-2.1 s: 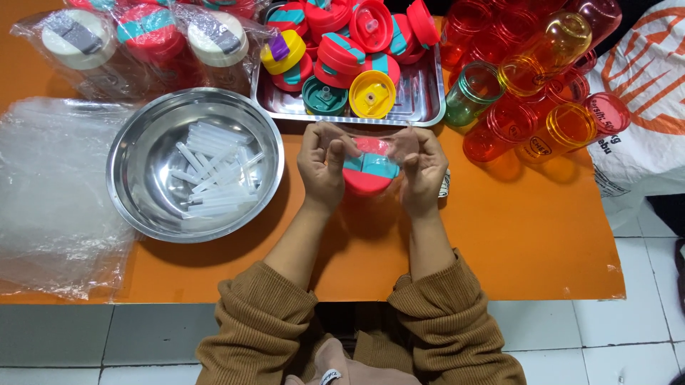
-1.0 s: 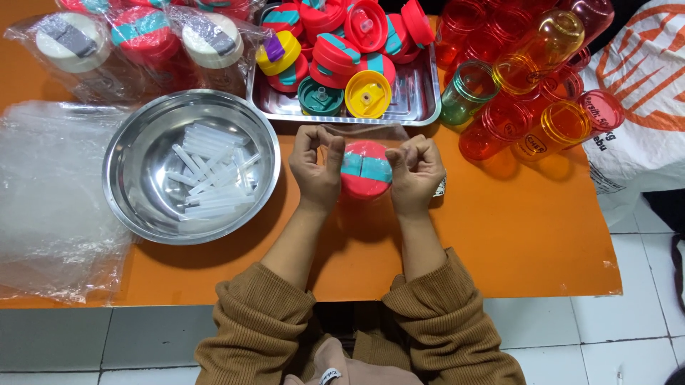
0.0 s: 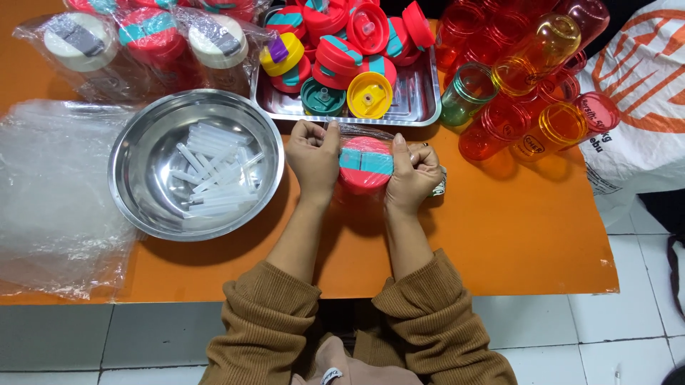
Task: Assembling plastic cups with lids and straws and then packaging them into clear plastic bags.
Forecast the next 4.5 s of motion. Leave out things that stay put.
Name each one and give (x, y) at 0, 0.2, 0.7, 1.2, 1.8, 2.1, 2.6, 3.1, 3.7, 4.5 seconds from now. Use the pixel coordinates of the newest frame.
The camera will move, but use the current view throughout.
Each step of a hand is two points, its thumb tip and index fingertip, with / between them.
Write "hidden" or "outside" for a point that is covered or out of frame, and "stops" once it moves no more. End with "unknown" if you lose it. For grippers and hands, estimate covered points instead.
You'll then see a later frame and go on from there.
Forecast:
red lidded cup in clear plastic bag: (365, 168) (365, 167) (365, 169) (364, 172) (365, 176) (367, 175) (380, 172) (375, 179) (358, 136) (326, 123)
left hand: (333, 123)/(328, 138) (330, 135)/(326, 141) (334, 138)/(325, 144) (335, 145)/(309, 132) (339, 149)/(358, 150) (345, 157)/(360, 146) (404, 201)/(360, 158) (372, 214)/(381, 149) (356, 161)/(320, 115) (301, 191)/(259, 127)
right hand: (396, 136)/(408, 168) (395, 143)/(408, 171) (395, 153)/(408, 174) (396, 159)/(407, 177) (398, 161)/(407, 178) (396, 161)/(406, 178) (398, 163)/(406, 177) (394, 153)/(403, 168) (431, 155)/(436, 143) (320, 182)/(324, 159)

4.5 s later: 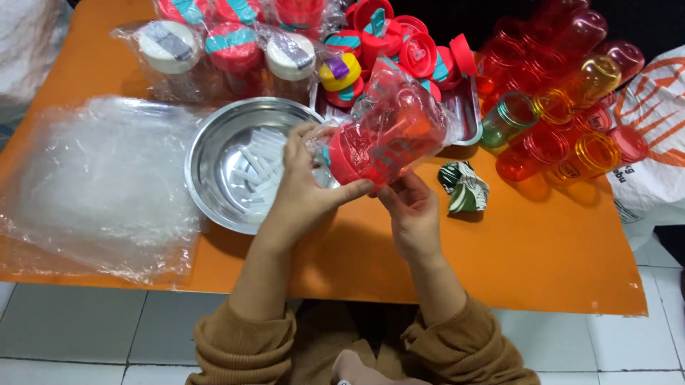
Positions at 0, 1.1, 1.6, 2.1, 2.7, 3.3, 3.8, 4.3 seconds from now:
red lidded cup in clear plastic bag: (385, 136) outside outside outside stops
translucent red cup: (531, 155) (531, 155) (531, 155) (531, 155) (531, 155) (536, 158) (495, 144) (409, 141)
left hand: (373, 194)/(335, 134) outside (231, 1)/outside (228, 19)/outside (452, 123)/(460, 107) (525, 165)/(512, 147) (500, 182)/(465, 135) (392, 134)/(409, 130)
right hand: (378, 189)/(382, 169) (245, 19)/outside (245, 29)/outside (272, 41)/outside (471, 138)/(466, 126) (545, 178)/(548, 183) (504, 174)/(532, 161) (449, 190)/(461, 169)

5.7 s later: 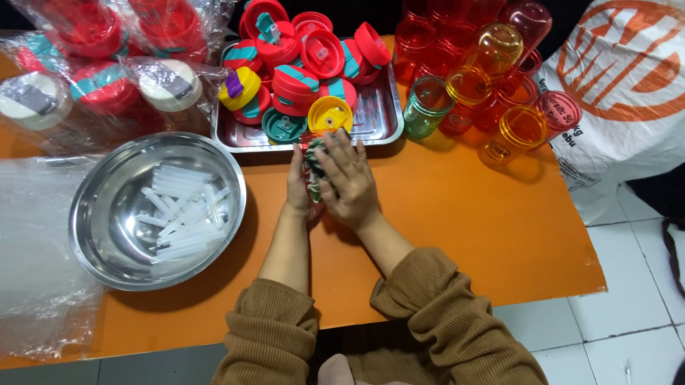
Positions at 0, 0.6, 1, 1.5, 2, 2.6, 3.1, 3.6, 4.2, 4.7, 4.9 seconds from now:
green and white patterned cloth: (317, 168) (308, 172) (316, 172) (312, 170) (325, 171) (311, 177) (316, 183) (314, 183) (315, 182) (332, 169) (313, 182)
left hand: (289, 142)/(333, 136) (286, 144)/(326, 134) (279, 145)/(326, 131) (282, 144)/(339, 134) (293, 141)/(328, 134) (282, 145)/(335, 138) (291, 144)/(342, 145) (295, 142)/(340, 135) (276, 139)/(323, 126) (292, 143)/(322, 131) (263, 134)/(310, 125)
right hand: (318, 181)/(313, 148) (305, 184)/(296, 158) (299, 203)/(284, 183) (308, 190)/(303, 163) (322, 182)/(326, 144) (305, 195)/(299, 169) (317, 199)/(303, 177) (308, 218)/(298, 182) (302, 202)/(301, 170) (326, 178)/(333, 141) (298, 207)/(298, 171)

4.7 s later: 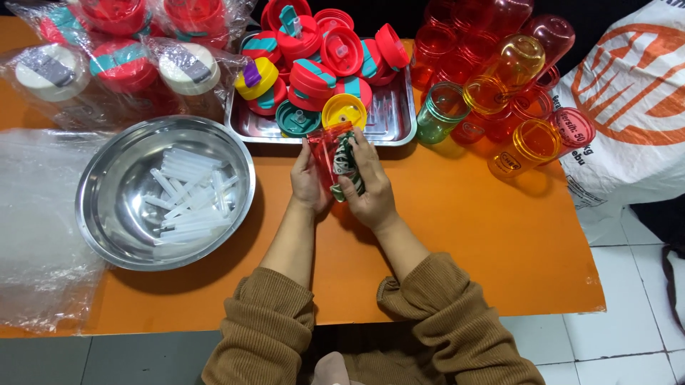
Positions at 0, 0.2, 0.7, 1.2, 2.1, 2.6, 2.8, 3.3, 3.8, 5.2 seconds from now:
green and white patterned cloth: (346, 167) (326, 178) (332, 173) (319, 179) (326, 172) (316, 175) (320, 175) (324, 177) (314, 185) (310, 189)
left hand: (306, 138)/(336, 129) (280, 127)/(327, 122) (291, 137)/(338, 127) (292, 136)/(347, 131) (306, 143)/(349, 141) (292, 137)/(332, 125) (303, 138)/(336, 133) (282, 137)/(326, 121) (295, 132)/(344, 129) (290, 131)/(336, 135)
right hand: (338, 175)/(349, 139) (308, 202)/(312, 166) (323, 186)/(324, 156) (309, 202)/(301, 188) (320, 188)/(314, 167) (308, 203)/(301, 182) (318, 193)/(310, 171) (315, 196)/(315, 166) (315, 202)/(304, 182) (310, 206)/(298, 189)

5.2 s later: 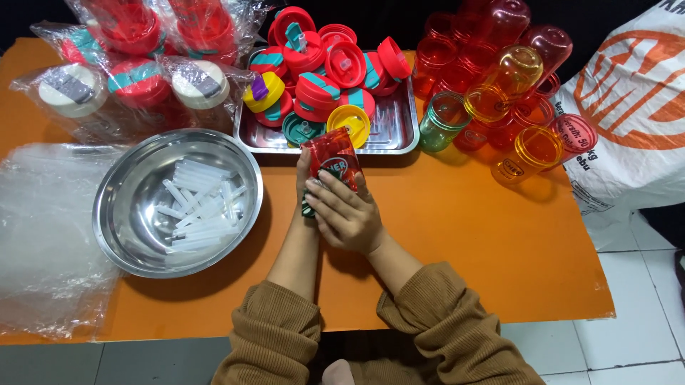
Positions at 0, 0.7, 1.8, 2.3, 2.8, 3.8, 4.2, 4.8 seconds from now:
translucent red cup: (335, 163) (334, 154) (328, 164) (331, 167) (316, 153) (316, 153) (319, 154) (323, 155)
green and white patterned cloth: (316, 197) (329, 183) (336, 187) (352, 178) (336, 177) (327, 186) (332, 190) (332, 191)
left hand: (296, 141)/(341, 145) (321, 146)/(339, 137) (292, 145)/(340, 129) (303, 144)/(334, 133) (277, 145)/(318, 128) (277, 145)/(327, 139) (288, 141)/(330, 136) (297, 135)/(326, 136)
right hand: (316, 214)/(304, 197) (328, 201)/(318, 182) (337, 201)/(331, 175) (366, 182)/(353, 151) (344, 190)/(343, 166) (343, 201)/(315, 190) (346, 204)/(320, 192) (334, 207)/(319, 196)

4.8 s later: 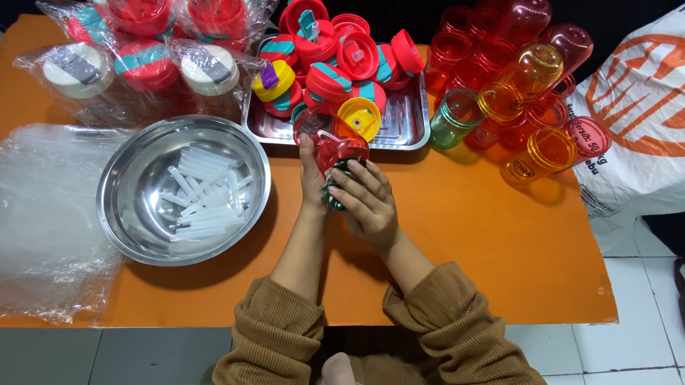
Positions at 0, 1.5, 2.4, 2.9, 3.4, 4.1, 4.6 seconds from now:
translucent red cup: (332, 147) (361, 163) (364, 163) (356, 167) (358, 174) (358, 170) (361, 167)
green and white patterned cloth: (341, 184) (377, 176) (379, 179) (366, 185) (380, 184) (379, 179) (374, 184)
left hand: (307, 126)/(335, 128) (372, 167)/(343, 108) (377, 175)/(347, 111) (363, 167)/(347, 120) (338, 151)/(357, 128) (341, 150)/(355, 120) (366, 167)/(347, 135)
right hand: (343, 201)/(327, 189) (388, 182)/(386, 154) (390, 181)/(385, 160) (358, 197)/(365, 174) (372, 192)/(380, 166) (381, 182)/(382, 166) (363, 189)/(371, 176)

